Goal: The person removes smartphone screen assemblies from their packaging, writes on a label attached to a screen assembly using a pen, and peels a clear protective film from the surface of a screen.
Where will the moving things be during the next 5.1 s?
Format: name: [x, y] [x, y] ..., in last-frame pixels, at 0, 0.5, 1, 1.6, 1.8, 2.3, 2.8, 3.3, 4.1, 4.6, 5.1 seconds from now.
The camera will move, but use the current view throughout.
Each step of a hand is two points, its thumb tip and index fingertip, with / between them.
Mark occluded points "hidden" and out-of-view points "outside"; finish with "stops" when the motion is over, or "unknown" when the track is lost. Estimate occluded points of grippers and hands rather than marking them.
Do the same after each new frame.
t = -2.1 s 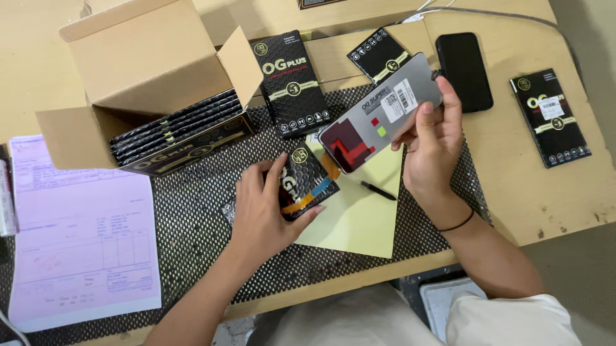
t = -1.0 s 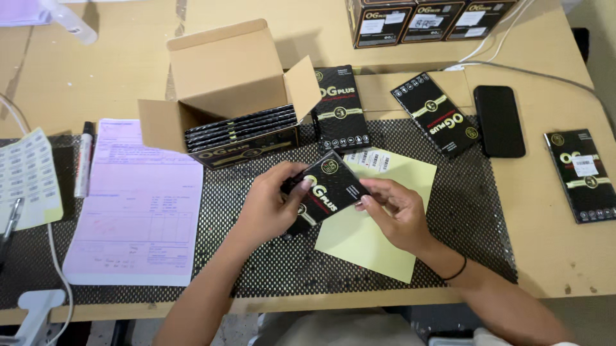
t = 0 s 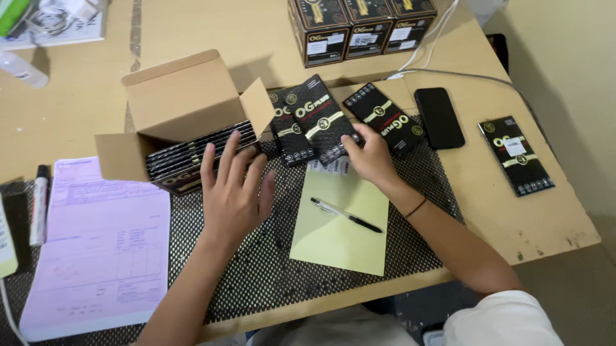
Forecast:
black OG Plus bubble sleeve: [321, 118] [300, 208] [302, 193] [281, 175] stops
phone screen assembly with grey back: hidden hidden hidden [344, 189] [327, 189] [322, 185] [302, 172] [305, 174] [326, 161] [324, 166] [358, 132]
left hand: [272, 173]/[264, 158] [327, 242]/[274, 175] [306, 223]/[309, 188] [312, 227]/[305, 183] [309, 222]/[321, 205] [307, 218]/[310, 197] [296, 203]/[300, 184] [318, 233]/[307, 189] [308, 221]/[311, 245] [326, 230]/[331, 228] [326, 236]/[327, 209]
right hand: [342, 138]/[346, 127] [302, 256]/[293, 227] [329, 212]/[323, 208] [364, 155]/[360, 168] [358, 165]/[361, 138] [326, 193]/[332, 172] [324, 213]/[332, 213] [325, 216]/[318, 184] [332, 208]/[330, 180] [331, 209]/[328, 184] [364, 164]/[362, 145]

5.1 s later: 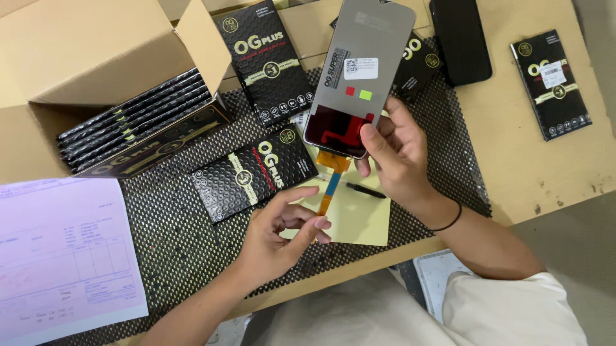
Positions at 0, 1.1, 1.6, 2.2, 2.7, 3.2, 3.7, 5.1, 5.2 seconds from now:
phone screen assembly with grey back: [358, 79] [278, 165] [279, 176] [258, 152] [301, 137] [303, 140] [257, 106] [311, 189] [310, 192]
clear printed protective film: hidden hidden hidden [258, 152] [301, 137] [298, 158] [320, 182] [319, 181] [313, 180]
left hand: [320, 223]/[319, 189] [315, 228]/[320, 229] [300, 220]/[309, 216] [203, 183]/[205, 171] [290, 188]/[276, 162] [299, 191]/[286, 167] [262, 192]/[239, 160] [276, 207]/[282, 184] [269, 200]/[279, 183]
right hand: [367, 126]/[363, 96] [314, 198]/[292, 175] [308, 209]/[293, 189] [318, 151]/[316, 143] [355, 110]/[357, 96] [311, 188]/[306, 190] [391, 163]/[386, 158] [374, 133]/[376, 144] [376, 132]/[379, 144]

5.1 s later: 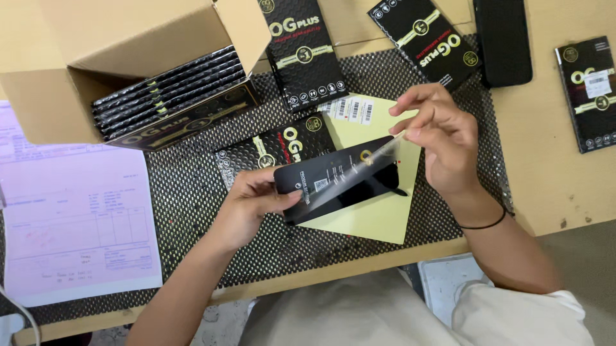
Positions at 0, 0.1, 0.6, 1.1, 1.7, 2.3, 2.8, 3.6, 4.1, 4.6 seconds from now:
phone screen assembly with grey back: [337, 181] [335, 184] [320, 185] [330, 169] [328, 131] [342, 132] [338, 132] [370, 179] [348, 148] [354, 129]
clear printed protective film: [346, 173] [340, 171] [317, 179] [335, 167] [328, 131] [342, 132] [338, 132] hidden hidden hidden
left hand: [300, 195]/[308, 173] [294, 187]/[305, 172] [271, 157]/[290, 163] [276, 171]/[299, 160] [267, 159]/[288, 139] [293, 172]/[311, 144] [288, 173]/[302, 146] [332, 208]/[350, 193] [342, 222]/[339, 175] [333, 211]/[356, 201]
right hand: [410, 129]/[410, 141] [411, 128]/[411, 141] [401, 170]/[402, 174] [415, 142]/[412, 148] [430, 96]/[430, 103] [325, 186]/[311, 180] [393, 101]/[385, 85] [380, 152]/[395, 156] [356, 177]/[351, 182] [363, 150]/[358, 160]

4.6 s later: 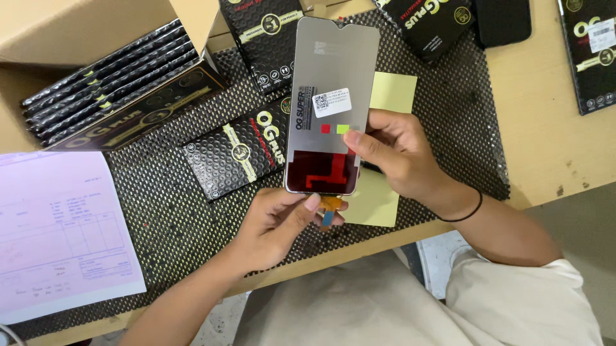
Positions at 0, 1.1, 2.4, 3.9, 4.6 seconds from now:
phone screen assembly with grey back: [332, 108] [366, 71] [352, 61] [266, 143] [270, 145]
left hand: [315, 203]/[340, 190] [325, 198]/[339, 184] [336, 261]/[339, 239] [264, 161]/[267, 130] [266, 161]/[276, 133]
right hand: [344, 132]/[339, 144] [378, 104]/[371, 115] [371, 78]/[357, 79] [347, 91]/[345, 71] [344, 82]/[348, 73]

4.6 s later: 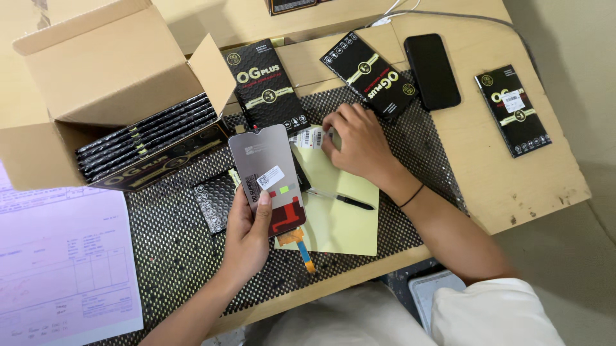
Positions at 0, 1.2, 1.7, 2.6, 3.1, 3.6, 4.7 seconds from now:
phone screen assembly with grey back: [268, 181] [290, 188] [306, 196] [274, 210] [270, 198] [296, 208] [300, 212]
black and clear pen: [340, 198] [340, 198] [340, 198] [340, 198] [359, 184] [366, 200] [368, 206]
white barcode sticker: [329, 137] [325, 163] [307, 190] [274, 196] [259, 187] [289, 201] [296, 208]
left hand: [265, 192]/[272, 172] [288, 201]/[297, 201] [303, 214]/[306, 221] [257, 194]/[273, 192] [262, 192]/[259, 174] [296, 214]/[291, 196] [303, 224]/[294, 217]
right hand: [325, 137]/[327, 131] [334, 161]/[338, 158] [311, 178]/[327, 176] [323, 169]/[315, 160] [351, 203]/[361, 195] [308, 205]/[324, 202] [308, 193]/[327, 204]

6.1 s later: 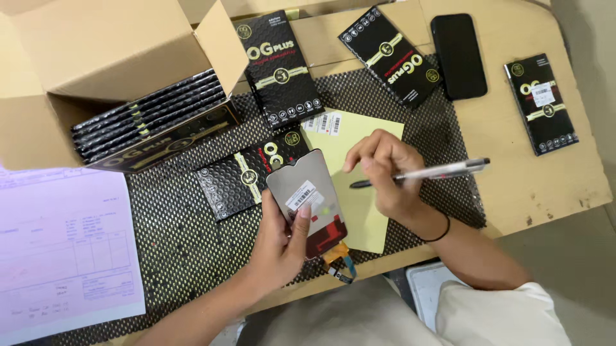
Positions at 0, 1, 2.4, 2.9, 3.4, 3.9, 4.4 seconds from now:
black OG Plus bubble sleeve: [250, 174] [265, 169] [211, 157] [178, 79] hidden hidden hidden
phone screen assembly with grey back: [307, 204] [364, 145] hidden hidden hidden hidden hidden
black OG Plus bubble sleeve: [278, 69] [278, 69] [278, 69] [278, 69] [278, 65] [308, 129] [289, 180]
black and clear pen: [420, 174] [330, 156] [330, 156] [330, 156] [330, 156] [330, 156] hidden
white barcode sticker: [300, 195] [366, 119] hidden hidden hidden hidden hidden
left hand: [306, 208]/[299, 208] [294, 203]/[269, 145] [161, 176]/[155, 159] [149, 97]/[162, 77] [289, 124]/[260, 122] [240, 147]/[253, 136] [317, 203]/[280, 142]
right hand: [366, 158]/[380, 176] [395, 112]/[394, 78] [335, 176]/[329, 144] [324, 181]/[311, 179] [325, 181]/[316, 180] [369, 119]/[381, 79] [331, 170]/[333, 157]

